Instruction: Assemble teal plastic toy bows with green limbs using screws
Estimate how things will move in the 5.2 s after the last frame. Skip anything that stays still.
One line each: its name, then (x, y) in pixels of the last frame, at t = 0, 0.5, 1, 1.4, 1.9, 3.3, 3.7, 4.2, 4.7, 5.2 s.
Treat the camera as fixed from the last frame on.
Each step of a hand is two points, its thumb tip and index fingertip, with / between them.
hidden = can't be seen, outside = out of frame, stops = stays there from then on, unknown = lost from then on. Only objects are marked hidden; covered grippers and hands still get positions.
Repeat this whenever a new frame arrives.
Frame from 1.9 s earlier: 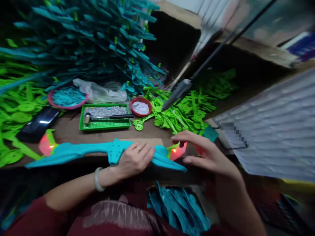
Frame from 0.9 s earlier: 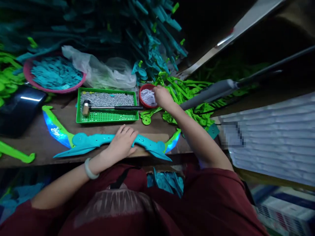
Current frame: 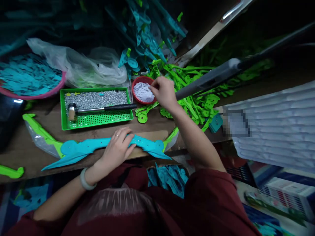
teal toy bow with green limbs: (112, 143) (106, 149) (119, 143) (120, 141) (119, 145) hidden hidden hidden hidden hidden
left hand: (134, 144)/(134, 137) (127, 137)/(131, 134) (132, 153)/(136, 142) (132, 152)/(136, 142) (123, 159)/(124, 140) unknown
right hand: (152, 90)/(151, 92) (134, 136)/(133, 136) (152, 146)/(151, 146) (147, 146)/(144, 148) (147, 146)/(144, 148) (124, 78)/(124, 76) (92, 81)/(90, 79) (30, 75)/(31, 77) (29, 62)/(23, 64) (73, 86)/(66, 84)

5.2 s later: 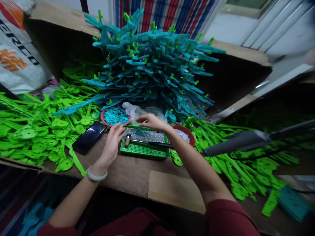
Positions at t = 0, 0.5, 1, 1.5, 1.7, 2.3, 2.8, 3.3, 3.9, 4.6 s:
small black-handled hammer: (145, 143) (145, 143) (145, 143) (145, 143) (145, 143) (145, 143) (145, 143) (145, 143) (144, 141) (120, 129)
handful of small teal plastic pieces: hidden hidden hidden hidden hidden (109, 117) (108, 118) (113, 124) (115, 125) (104, 119)
left hand: (122, 126)/(123, 125) (140, 137)/(142, 137) (116, 114)/(119, 113) (105, 110)/(108, 110) (105, 111)/(108, 111) (102, 111)/(110, 107) (100, 110)/(108, 107) (115, 118)/(117, 115) (115, 118)/(116, 116) (102, 113)/(103, 111)
right hand: (140, 123)/(137, 122) (138, 116)/(134, 118) (126, 118)/(122, 115) (124, 116)/(121, 116) (120, 110)/(121, 109) (121, 114)/(119, 114) (120, 110)/(120, 111) (140, 120)/(141, 120) (146, 143)/(145, 140) (123, 125)/(122, 126)

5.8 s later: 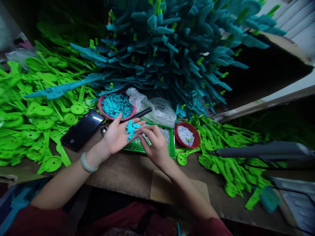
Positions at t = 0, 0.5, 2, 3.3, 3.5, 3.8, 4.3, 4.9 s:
handful of small teal plastic pieces: (132, 129) (135, 141) (148, 127) stops
left hand: (122, 114)/(139, 118) (131, 121)/(147, 128) (118, 111)/(124, 112) (117, 110)/(121, 110) (117, 110)/(122, 111) (118, 111)/(122, 111) (118, 112)/(122, 111) (113, 106)/(116, 107)
right hand: (142, 135)/(139, 129) (141, 136)/(134, 134) (139, 125)/(136, 122) (156, 124)/(153, 124) (158, 127)/(153, 125) (160, 130)/(155, 127) (159, 132)/(152, 127) (142, 144)/(142, 147)

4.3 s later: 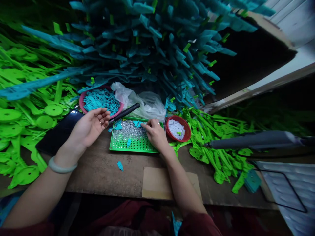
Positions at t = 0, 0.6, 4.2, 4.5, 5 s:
left hand: (100, 110)/(104, 110) (92, 105)/(96, 106) (129, 223)/(131, 211) (129, 219)/(130, 209) (127, 216)/(129, 205)
right hand: (148, 128)/(141, 124) (131, 143)/(131, 146) outside outside outside

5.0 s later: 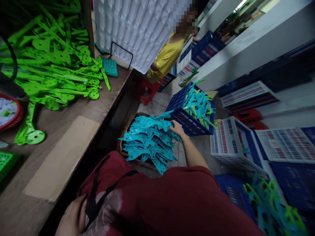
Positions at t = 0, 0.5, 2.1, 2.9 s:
teal bow half shell with wires: hidden hidden (112, 158) (54, 178)
left hand: (86, 206)/(86, 196) (86, 204)/(86, 195) (63, 155)/(91, 151) unknown
right hand: (167, 126)/(169, 123) (161, 133)/(162, 130) (130, 139)/(117, 134) (71, 160)/(61, 158)

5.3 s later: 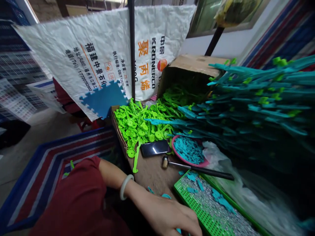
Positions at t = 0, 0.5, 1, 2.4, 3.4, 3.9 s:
green plastic bow limb: hidden hidden hidden (162, 130) outside outside
left hand: outside outside outside (159, 139)/(155, 134) outside outside/(200, 232)

